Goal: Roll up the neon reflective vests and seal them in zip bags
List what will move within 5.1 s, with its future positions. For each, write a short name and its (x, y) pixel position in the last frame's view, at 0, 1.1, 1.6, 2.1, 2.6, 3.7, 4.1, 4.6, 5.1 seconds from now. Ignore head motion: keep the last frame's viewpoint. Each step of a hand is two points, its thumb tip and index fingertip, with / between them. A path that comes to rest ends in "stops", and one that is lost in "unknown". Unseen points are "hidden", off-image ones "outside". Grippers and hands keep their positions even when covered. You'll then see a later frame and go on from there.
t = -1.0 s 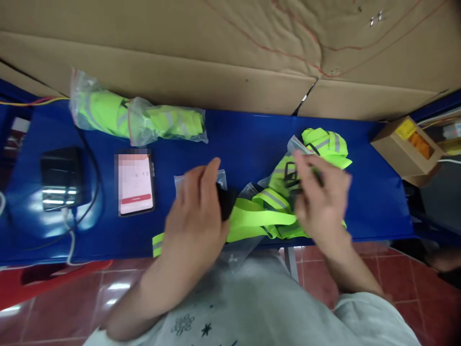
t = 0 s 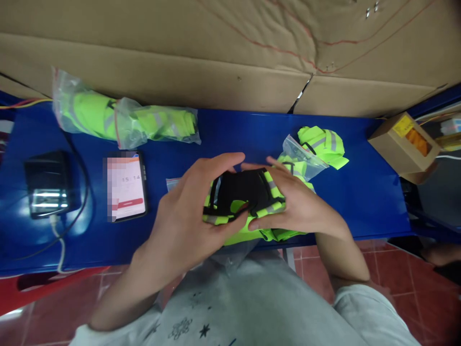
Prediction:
neon reflective strap vest: (246, 207) (238, 168) (239, 181) (236, 167) (236, 174) (234, 159) (245, 152) (245, 157) (231, 143)
left hand: (243, 205)/(244, 156) (257, 139)/(258, 125) (231, 106)/(239, 130) (246, 133)/(239, 124) (252, 138)/(255, 121) (254, 170)/(254, 153) (265, 185)/(280, 174) (252, 186)/(263, 179) (251, 172)/(263, 168)
right hand: (247, 229)/(238, 174) (251, 90)/(239, 114) (253, 94)/(247, 111) (243, 107)/(229, 117) unknown

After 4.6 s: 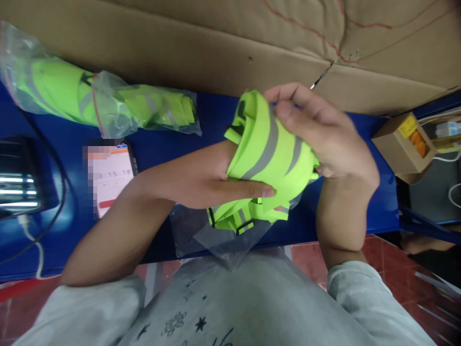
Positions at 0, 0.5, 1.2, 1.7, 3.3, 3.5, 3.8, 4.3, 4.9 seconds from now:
neon reflective strap vest: (268, 159) (253, 142) (275, 145) (261, 129) (293, 134) (265, 150) (261, 133) (257, 110) (254, 96)
left hand: (278, 194)/(286, 185) (279, 179)/(290, 173) (278, 204)/(279, 222) (279, 194)/(294, 192) (280, 215)/(280, 203) (275, 205)/(272, 195) (275, 204)/(268, 187) (269, 168)/(268, 146) (275, 161)/(231, 33)
right hand: (276, 111)/(259, 111) (246, 138)/(244, 125) (270, 132)/(265, 127) (241, 149)/(248, 119) (309, 99)/(289, 93) (269, 112)/(271, 94) (299, 97)/(260, 119) (253, 131)/(258, 89) (247, 151)/(252, 72)

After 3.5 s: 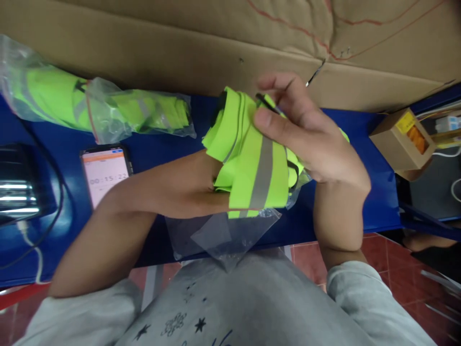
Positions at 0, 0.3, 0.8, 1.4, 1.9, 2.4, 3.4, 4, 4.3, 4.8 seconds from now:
neon reflective strap vest: (251, 152) (243, 134) (242, 112) (235, 98) (320, 155) (309, 190) (274, 216) (271, 209) (265, 214) (262, 213)
clear zip bag: (234, 233) (234, 233) (234, 233) (234, 233) (232, 219) (232, 226) (203, 232) (201, 227) (224, 252) (231, 246)
left hand: (263, 207)/(261, 196) (261, 206)/(255, 188) (258, 170)/(259, 147) (258, 163)/(208, 37) (263, 234)/(270, 197) (262, 230)/(266, 198) (266, 224)/(255, 181) (270, 236)/(261, 176) (261, 228)/(255, 213) (273, 229)/(271, 193)
right hand: (250, 114)/(254, 95) (274, 98)/(242, 121) (237, 133)/(240, 91) (229, 154)/(234, 74) (303, 166)/(331, 140) (293, 199)/(319, 183) (264, 238)/(267, 206) (264, 229)/(262, 188) (262, 226)/(255, 206) (258, 224)/(259, 204)

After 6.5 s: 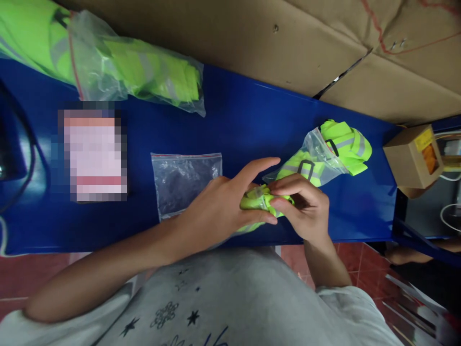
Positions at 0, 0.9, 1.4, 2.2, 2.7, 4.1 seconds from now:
neon reflective strap vest: (258, 202) (251, 186) (222, 196) (247, 196) (267, 187) (238, 190)
clear zip bag: (251, 213) (238, 204) (213, 214) (241, 203) (261, 191) (239, 186)
left hand: (276, 218)/(277, 164) (282, 199)/(277, 141) (245, 159)/(238, 140) (256, 186)/(258, 171) (262, 179)/(273, 164) (245, 171)/(259, 162)
right hand: (269, 204)/(273, 199) (279, 195)/(264, 186) (248, 189)/(241, 167) (264, 222)/(269, 217) (266, 206)/(281, 167) (277, 197)/(275, 186)

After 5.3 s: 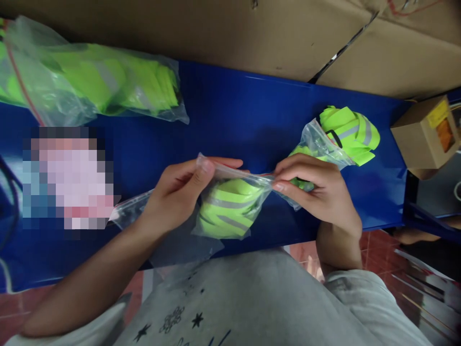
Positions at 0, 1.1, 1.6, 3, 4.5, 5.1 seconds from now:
neon reflective strap vest: (229, 207) (223, 203) (228, 205) (239, 222) (246, 235) (247, 239)
clear zip bag: (230, 200) (225, 197) (229, 198) (239, 217) (247, 230) (247, 234)
left hand: (210, 164)/(236, 166) (208, 164)/(225, 156) (212, 167)/(230, 160) (237, 187)/(246, 184) (262, 223)/(261, 173) (264, 221)/(255, 164)
right hand: (274, 188)/(276, 188) (270, 186)/(274, 187) (265, 188)/(271, 188) (257, 199)/(260, 197) (255, 204)/(259, 203) (247, 201)/(248, 201)

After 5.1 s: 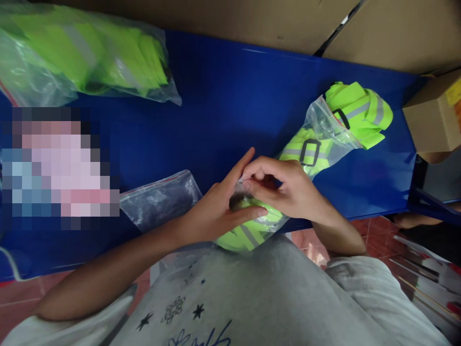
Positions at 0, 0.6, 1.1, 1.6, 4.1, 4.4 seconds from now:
neon reflective strap vest: (249, 226) (240, 207) (251, 128) (264, 15) stops
clear zip bag: (249, 221) (240, 198) (248, 118) (265, 4) stops
clear zip bag: (164, 207) (164, 207) (172, 232) (181, 190) (166, 258) (166, 258)
neon reflective strap vest: (359, 112) (359, 112) (359, 112) (359, 112) (364, 136) (300, 129)
left hand: (265, 208)/(255, 148) (228, 154)/(233, 178) (163, 218)/(164, 194) (226, 214)/(224, 200) (314, 137)/(312, 114) (300, 78)/(291, 77)
right hand: (247, 186)/(248, 186) (262, 179)/(258, 176) (285, 75)/(277, 82) (425, 79)/(401, 72) outside (340, 182)/(429, 93)

